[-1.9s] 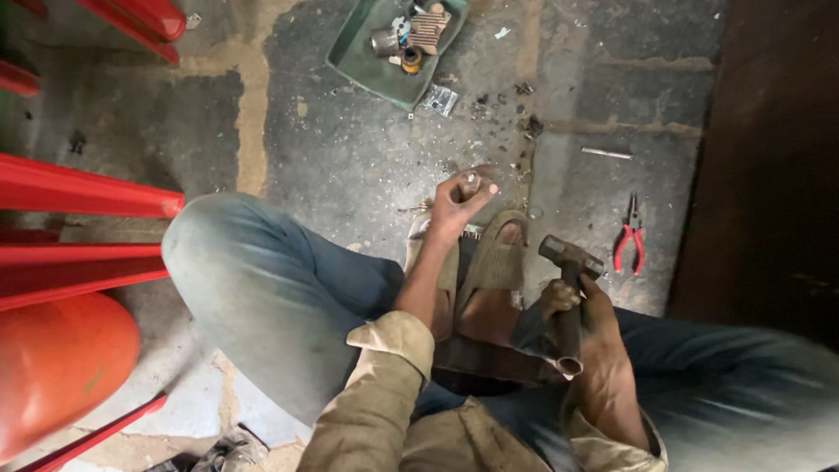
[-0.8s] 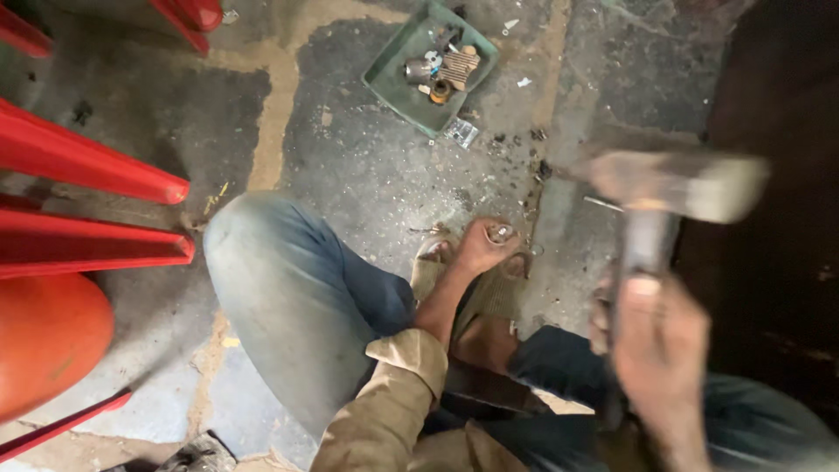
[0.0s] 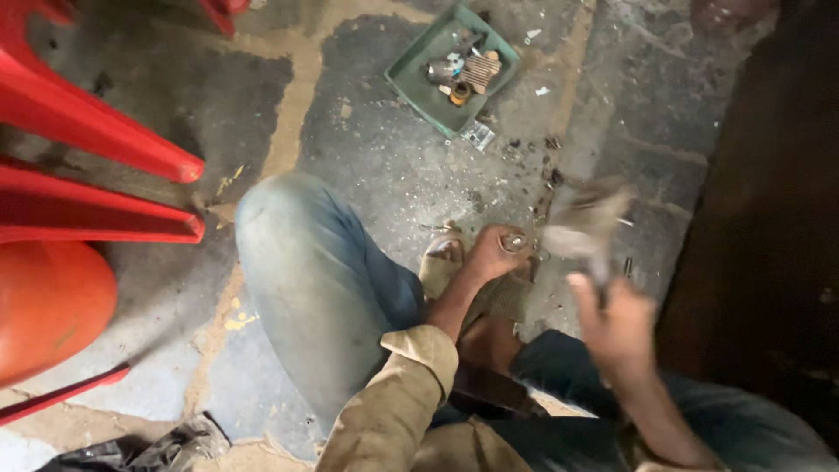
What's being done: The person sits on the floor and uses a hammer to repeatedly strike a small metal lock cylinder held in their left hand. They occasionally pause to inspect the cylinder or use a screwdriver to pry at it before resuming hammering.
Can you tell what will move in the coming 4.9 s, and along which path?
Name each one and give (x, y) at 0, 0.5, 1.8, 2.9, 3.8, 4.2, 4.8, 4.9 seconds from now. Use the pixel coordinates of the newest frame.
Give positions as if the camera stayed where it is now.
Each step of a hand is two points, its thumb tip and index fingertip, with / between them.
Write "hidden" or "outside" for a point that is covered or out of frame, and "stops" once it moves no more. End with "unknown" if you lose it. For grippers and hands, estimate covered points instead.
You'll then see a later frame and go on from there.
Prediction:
hammer with dark handle: (596, 260) (746, 307) (560, 299) (567, 298) (573, 289) (712, 319) (770, 401) (578, 305)
amber-handled screwdriver: (513, 243) (514, 242) (510, 248) (472, 214) (516, 256) (527, 263) stops
left hand: (532, 259)/(526, 239) (538, 248)/(531, 241) (530, 252)/(523, 238) (495, 210)/(488, 203) (537, 262)/(533, 248) (545, 272)/(545, 253) (551, 274)/(549, 254) (550, 275)/(545, 245)
right hand: (577, 280)/(583, 291) (699, 305)/(650, 290) (568, 306)/(547, 331) (576, 301)/(550, 322) (577, 298)/(561, 320) (687, 342)/(651, 333) (663, 348)/(645, 340) (568, 316)/(580, 324)

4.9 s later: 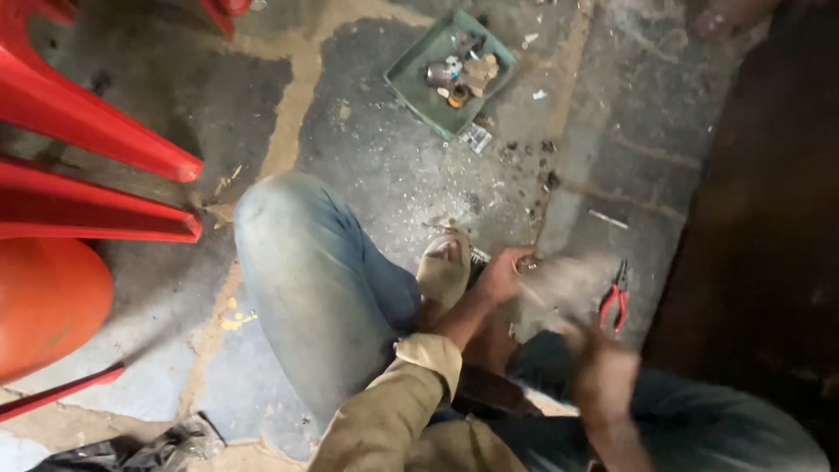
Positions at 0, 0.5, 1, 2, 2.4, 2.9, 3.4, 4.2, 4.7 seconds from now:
hammer with dark handle: (574, 308) (717, 393) (587, 299) (726, 304) (577, 293) (557, 305) (701, 350) (625, 290) (588, 289)
amber-handled screwdriver: (527, 265) (529, 269) (518, 253) (529, 268) (529, 274) (535, 251) (537, 258) (543, 260) (532, 259)
left hand: (546, 277)/(542, 248) (544, 283)/(544, 268) (537, 258)/(538, 246) (543, 281)/(548, 257) (545, 284)/(550, 257) (547, 266)/(548, 240) (550, 264)/(544, 254) (552, 267)/(546, 247) (539, 265)/(536, 249)
right hand: (564, 318)/(576, 326) (616, 336)/(610, 332) (585, 314)/(578, 337) (660, 337)/(668, 339) (576, 318)/(574, 306) (561, 319)/(573, 319) (630, 311)/(624, 317) (635, 291)/(607, 319) (593, 299)/(580, 321)

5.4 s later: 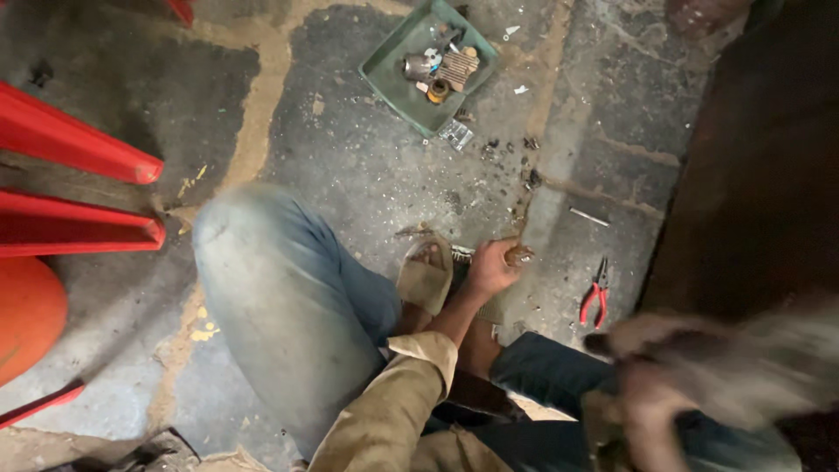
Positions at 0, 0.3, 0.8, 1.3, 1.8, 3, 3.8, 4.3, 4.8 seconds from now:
hammer with dark handle: (714, 367) (598, 281) (553, 296) (552, 302) (564, 298) (556, 304) (549, 296) stops
amber-handled screwdriver: (516, 256) (515, 256) (511, 258) (511, 255) (504, 258) (480, 242) (470, 245) (469, 245) (491, 209)
left hand: (522, 266)/(522, 244) (525, 262)/(523, 247) (522, 260)/(517, 247) (524, 261)/(517, 242) (514, 254)/(506, 237) (499, 232)/(480, 216) (459, 240)/(462, 238) (456, 248)/(457, 242) (502, 221)/(487, 211)
right hand: (656, 330)/(625, 332) (605, 290)/(588, 315) (561, 292)/(550, 317) (566, 292)/(541, 318) (577, 289)/(551, 312) (569, 287)/(542, 310) (562, 281)/(539, 305) stops

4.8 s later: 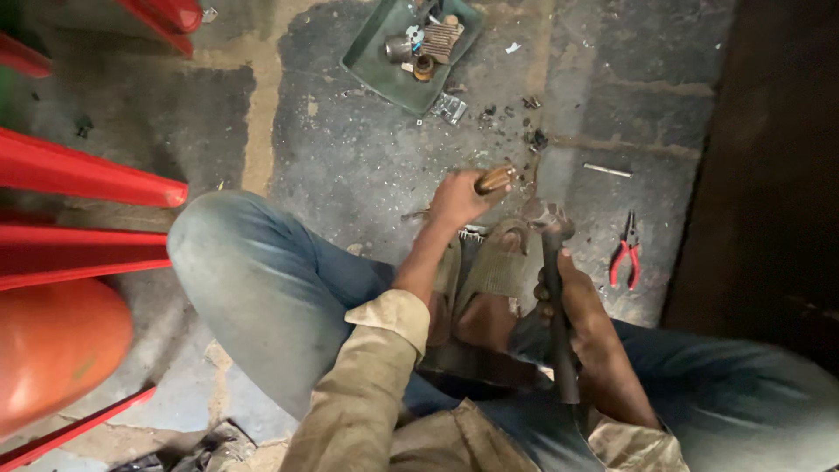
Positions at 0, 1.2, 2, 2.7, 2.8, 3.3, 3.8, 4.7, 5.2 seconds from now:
hammer with dark handle: (553, 265) (551, 266) (547, 267) (702, 203) (583, 219) (568, 250) (558, 251) (557, 256) (552, 257)
amber-handled screwdriver: (490, 182) (481, 199) (482, 198) (496, 201) (500, 205) (497, 213) (496, 227) (472, 196) (476, 197)
left hand: (503, 193)/(489, 185) (501, 208)/(497, 204) (503, 207)/(497, 206) (517, 209)/(508, 205) (518, 216)/(509, 206) (515, 229)/(511, 206) (503, 226)/(496, 208) (495, 194)/(486, 197) (500, 196)/(493, 202)
right hand: (565, 249)/(543, 279) (562, 249)/(541, 279) (561, 253)/(540, 282) (692, 237)/(635, 234) (569, 234)/(570, 241) (573, 252)/(560, 281) (563, 255)/(549, 281) stops

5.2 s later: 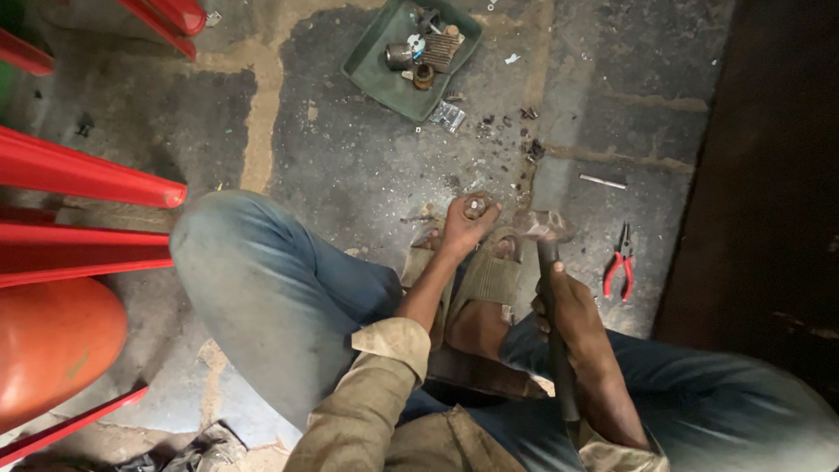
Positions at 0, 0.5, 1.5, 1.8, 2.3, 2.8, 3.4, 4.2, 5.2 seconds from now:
hammer with dark handle: (548, 269) (546, 268) (556, 263) (566, 276) (545, 281) (540, 284) (540, 280) (552, 250) (541, 272)
amber-handled screwdriver: (475, 207) (481, 210) (493, 227) (465, 197) (467, 205) (473, 207) (481, 208) (494, 219) (445, 219)
left hand: (498, 207)/(491, 212) (503, 213)/(497, 208) (513, 232)/(500, 210) (493, 195)/(480, 206) (490, 204)/(481, 212) (495, 207)/(489, 210) (499, 211)/(493, 203) (508, 238)/(506, 216) (470, 203)/(462, 199)
right hand: (559, 264)/(539, 292) (557, 266)/(538, 294) (553, 281)/(553, 290) (574, 275)/(555, 301) (554, 282)/(538, 313) (549, 282)/(530, 308) (543, 282)/(531, 306) (552, 260)/(550, 289) (548, 265)/(533, 293)

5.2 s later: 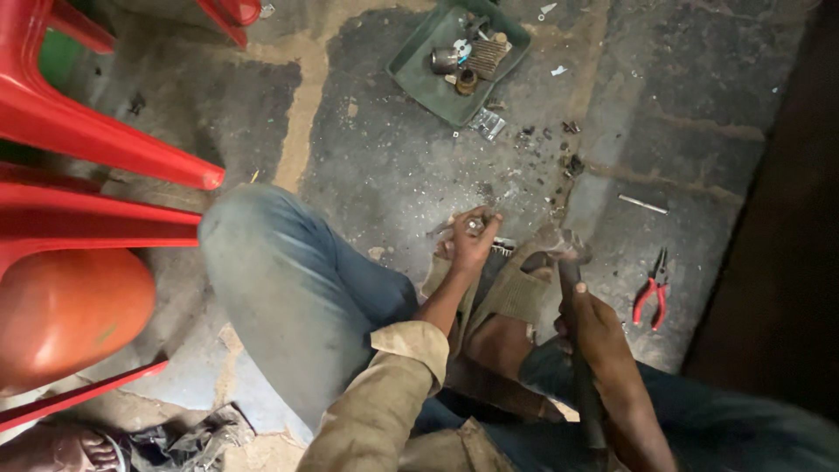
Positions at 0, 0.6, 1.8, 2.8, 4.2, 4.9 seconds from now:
amber-handled screwdriver: (475, 227) (475, 234) (469, 227) (485, 232) (457, 224) (484, 235)
left hand: (502, 213)/(494, 208) (501, 223)/(486, 212) (497, 216)/(482, 231) (512, 226)/(502, 234) (483, 209)/(472, 224) (512, 233)/(502, 233)

